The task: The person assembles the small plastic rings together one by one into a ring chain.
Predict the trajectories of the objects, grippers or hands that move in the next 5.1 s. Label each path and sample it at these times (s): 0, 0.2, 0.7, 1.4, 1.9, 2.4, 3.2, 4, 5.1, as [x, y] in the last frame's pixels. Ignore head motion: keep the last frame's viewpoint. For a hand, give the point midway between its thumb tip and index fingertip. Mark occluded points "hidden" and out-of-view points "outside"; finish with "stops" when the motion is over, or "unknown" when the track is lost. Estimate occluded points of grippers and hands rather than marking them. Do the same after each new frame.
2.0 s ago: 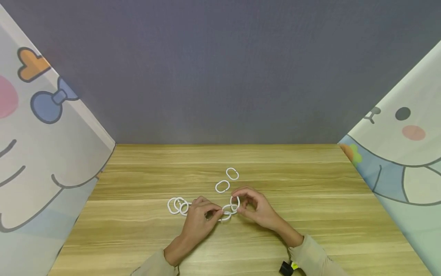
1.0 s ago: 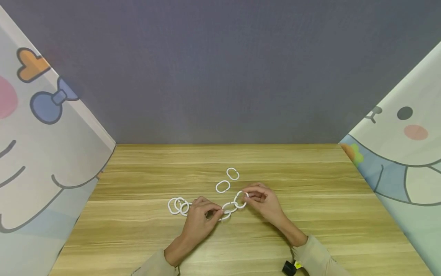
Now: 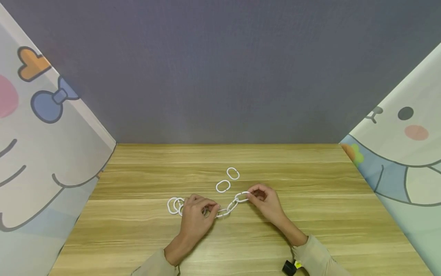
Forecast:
white plastic ring: [243, 197] [241, 197] [235, 202] [233, 206] stops
white plastic ring: [233, 173] [233, 173] [233, 173] [233, 173] [233, 173] [233, 174] [243, 184] [254, 182] [244, 191]
right hand: [248, 198] [247, 199] [241, 206] [240, 204] [239, 191] [236, 186] [241, 189] [252, 191] [247, 188]

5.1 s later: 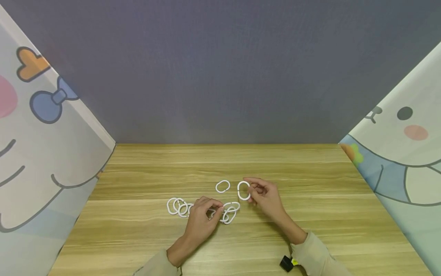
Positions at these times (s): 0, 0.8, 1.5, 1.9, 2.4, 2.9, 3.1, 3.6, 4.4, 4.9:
white plastic ring: [244, 191] [236, 201] [239, 199] [240, 199] [236, 197] [230, 202] stops
right hand: [246, 188] [237, 200] [243, 197] [245, 198] [243, 199] [238, 206] [237, 207] [239, 195] [225, 186] [224, 189]

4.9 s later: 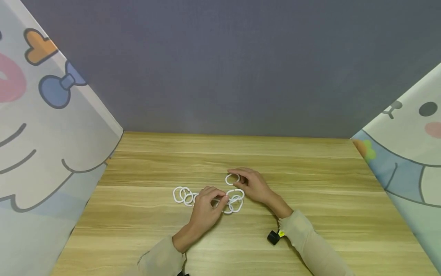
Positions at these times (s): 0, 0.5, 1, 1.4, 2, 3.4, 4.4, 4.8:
white plastic ring: [236, 195] [236, 195] [235, 195] [236, 195] [236, 196] [236, 196] [246, 198] [247, 198]
white plastic ring: [233, 179] [237, 180] [243, 182] [246, 182] [248, 186] [248, 190] [254, 191] [254, 191]
left hand: [227, 201] [228, 202] [227, 201] [228, 202] [228, 202] [229, 203] [202, 190] [175, 186]
right hand: [230, 180] [233, 181] [241, 179] [248, 179] [249, 181] [252, 188] [260, 193] [261, 193]

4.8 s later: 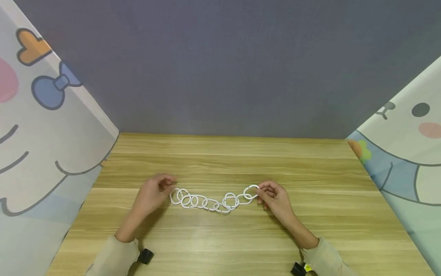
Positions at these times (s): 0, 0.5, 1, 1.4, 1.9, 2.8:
white plastic ring chain: [214, 204] [213, 204] [214, 204] [215, 184] [214, 175] [218, 177]
white plastic ring: [244, 199] [245, 198] [251, 195] [258, 186] [261, 175] [262, 178]
white plastic ring: [252, 192] [253, 191] [263, 189] [271, 183] [276, 175] [275, 178]
left hand: [171, 187] [169, 196] [158, 180] [144, 173] [139, 170] [150, 178]
right hand: [258, 193] [259, 193] [270, 188] [279, 182] [285, 178] [283, 178]

